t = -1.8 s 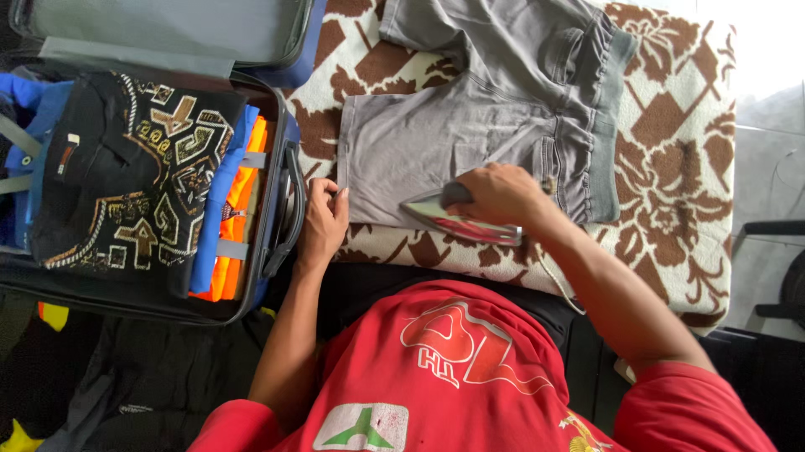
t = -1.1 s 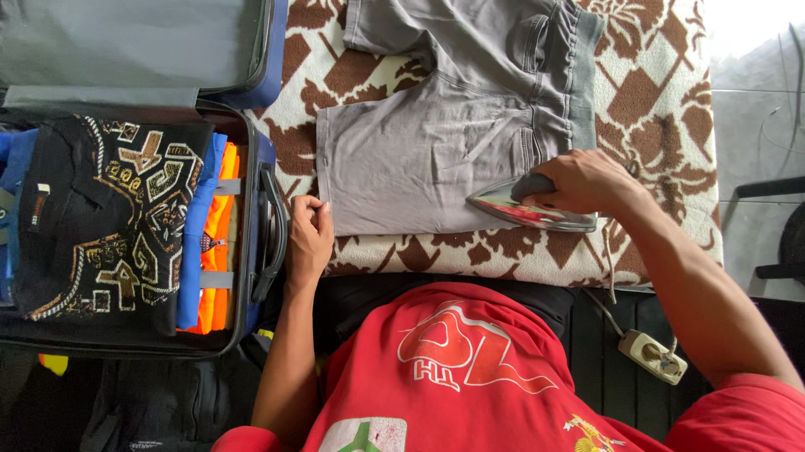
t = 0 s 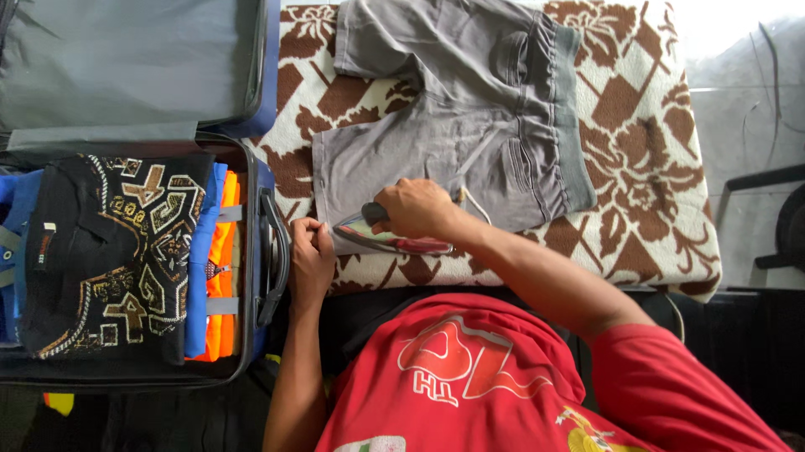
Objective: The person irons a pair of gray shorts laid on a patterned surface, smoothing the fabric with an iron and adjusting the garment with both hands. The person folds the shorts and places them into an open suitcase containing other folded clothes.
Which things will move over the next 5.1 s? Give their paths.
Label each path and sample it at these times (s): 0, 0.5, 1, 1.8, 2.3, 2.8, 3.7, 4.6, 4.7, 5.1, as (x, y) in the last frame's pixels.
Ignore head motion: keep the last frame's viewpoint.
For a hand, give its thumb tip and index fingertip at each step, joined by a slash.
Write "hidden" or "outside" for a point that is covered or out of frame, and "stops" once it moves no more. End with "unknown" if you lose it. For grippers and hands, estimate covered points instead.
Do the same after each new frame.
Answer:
clothes iron with gray handle: (394, 231) (484, 219) (507, 217) (392, 232) (408, 236) (489, 226) (479, 228) (402, 225) (417, 223) (491, 208)
right hand: (372, 234)/(385, 212) (467, 214)/(472, 197) (495, 219)/(502, 197) (373, 231)/(388, 213) (393, 239)/(399, 219) (476, 229)/(479, 209) (462, 231)/(466, 215) (378, 219)/(397, 205) (393, 214)/(411, 202) (472, 202)/(484, 184)

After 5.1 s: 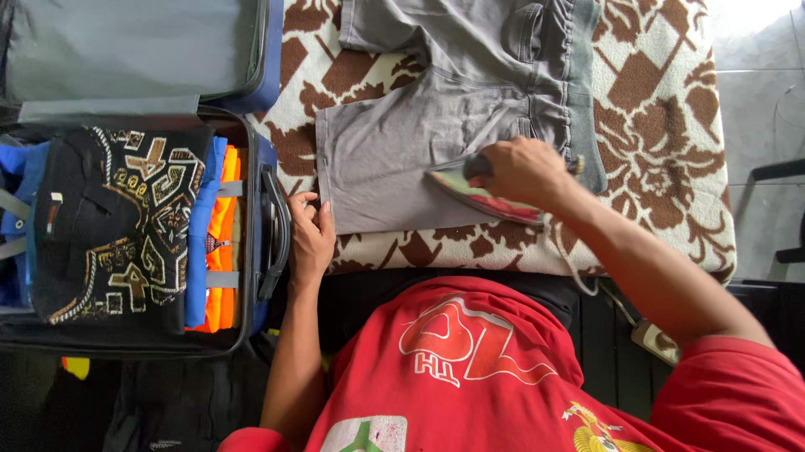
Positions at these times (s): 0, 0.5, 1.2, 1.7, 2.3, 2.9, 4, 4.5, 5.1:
clothes iron with gray handle: (489, 190) (539, 189) (462, 194) (388, 202) (445, 203) (537, 196) (382, 221) (413, 203) (533, 190)
right hand: (470, 183)/(484, 165) (527, 185)/(541, 171) (444, 189)/(450, 179) (368, 199)/(388, 181) (429, 201)/(435, 184) (532, 196)/(536, 175) (363, 216)/(382, 198) (390, 195)/(410, 181) (520, 186)/(535, 166)

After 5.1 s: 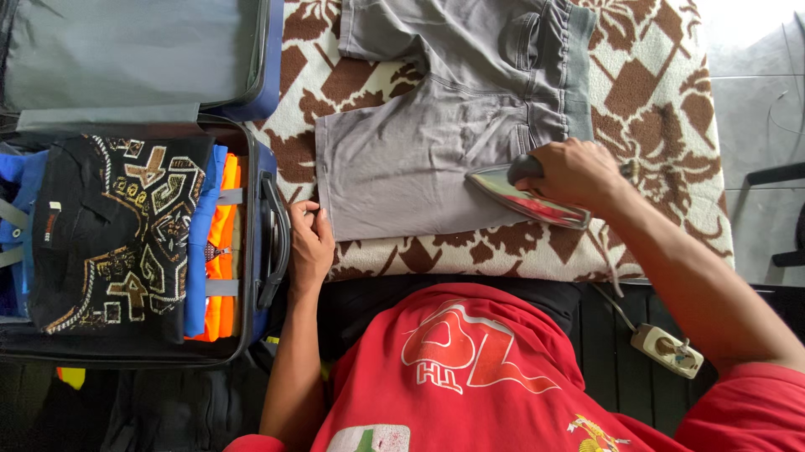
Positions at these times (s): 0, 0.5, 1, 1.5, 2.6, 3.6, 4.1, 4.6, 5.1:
clothes iron with gray handle: (531, 192) (504, 201) (408, 211) (395, 215) (523, 213) (387, 215) (466, 203) (524, 197) (472, 205)
right hand: (518, 188)/(533, 169) (490, 195)/(500, 180) (385, 205)/(407, 191) (374, 211)/(394, 195) (520, 208)/(513, 195) (366, 207)/(385, 192) (450, 196)/(466, 178) (512, 194)/(527, 178) (457, 198)/(472, 180)

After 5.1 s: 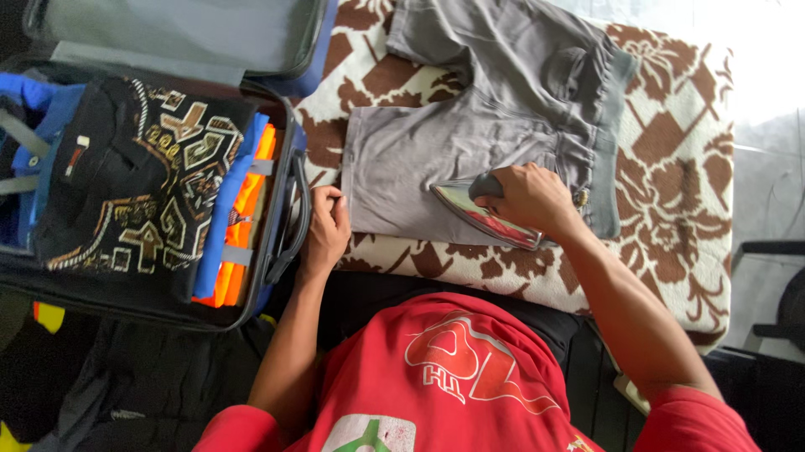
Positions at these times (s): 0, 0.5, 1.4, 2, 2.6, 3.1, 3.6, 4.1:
clothes iron with gray handle: (491, 212) (410, 198) (482, 217) (544, 223) (457, 232) (396, 225) (464, 215) (555, 218)
right hand: (478, 203)/(494, 188) (395, 189)/(412, 174) (471, 210)/(473, 194) (536, 218)/(536, 203) (447, 229)/(458, 215) (376, 206)/(395, 199) (448, 201)/(467, 189) (551, 211)/(566, 197)

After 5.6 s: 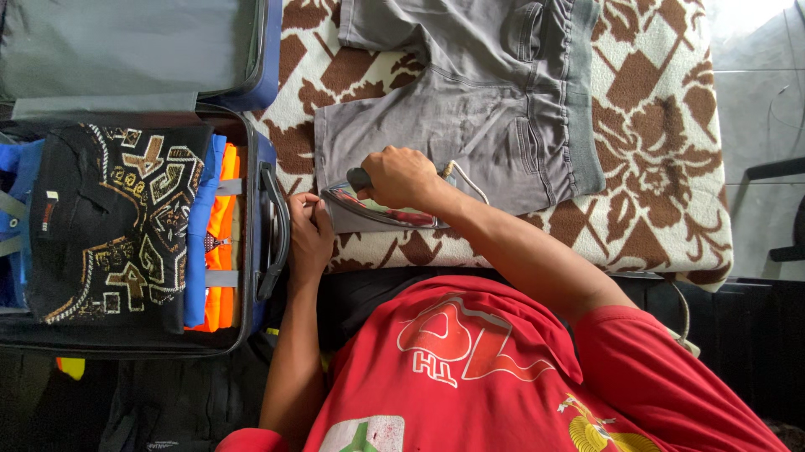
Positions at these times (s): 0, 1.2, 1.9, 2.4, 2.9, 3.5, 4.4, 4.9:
clothes iron with gray handle: (381, 205) (556, 194) (481, 207) (381, 214) (417, 211) (522, 192) (372, 158) (433, 149)
right hand: (359, 199)/(374, 181) (551, 189)/(560, 172) (467, 199)/(465, 191) (360, 207)/(381, 192) (396, 202)/(411, 188) (508, 184)/(527, 166) (357, 146)/(371, 134) (415, 140)/(435, 122)

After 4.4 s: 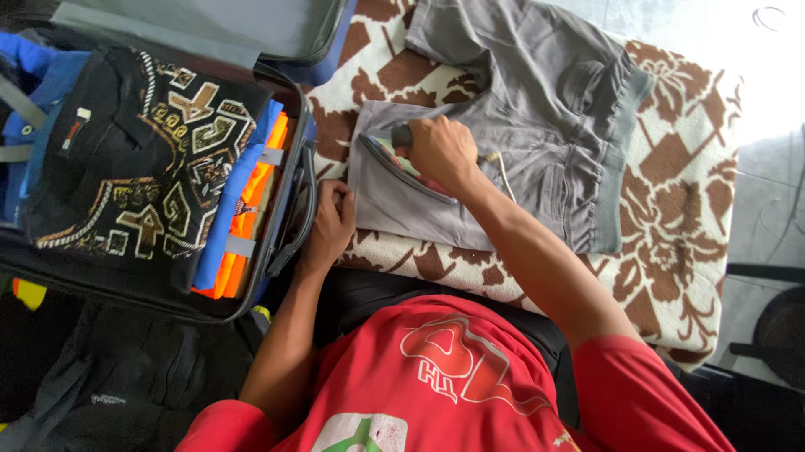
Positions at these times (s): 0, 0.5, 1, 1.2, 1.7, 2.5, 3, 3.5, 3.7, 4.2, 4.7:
clothes iron with gray handle: (409, 162) (471, 166) (558, 178) (567, 184) (513, 172) (428, 155) (492, 166) (547, 180) (548, 178) (495, 171) (425, 150)
left hand: (352, 194)/(343, 189) (359, 196)/(347, 184) (409, 169)/(390, 133) (404, 164)/(389, 122) (398, 158)/(380, 117) (383, 146)/(368, 113) (387, 150)/(371, 114) (394, 153)/(377, 117) (394, 153)/(376, 118) (395, 154)/(375, 117) (390, 148)/(372, 111)
right hand: (397, 147)/(413, 139) (457, 154)/(478, 141) (550, 165)/(572, 149) (560, 174)/(579, 157) (504, 162)/(515, 148) (411, 146)/(431, 131) (478, 155)/(498, 140) (537, 169)/(555, 156) (538, 169)/(559, 156) (483, 163)/(500, 147) (409, 142)/(431, 127)

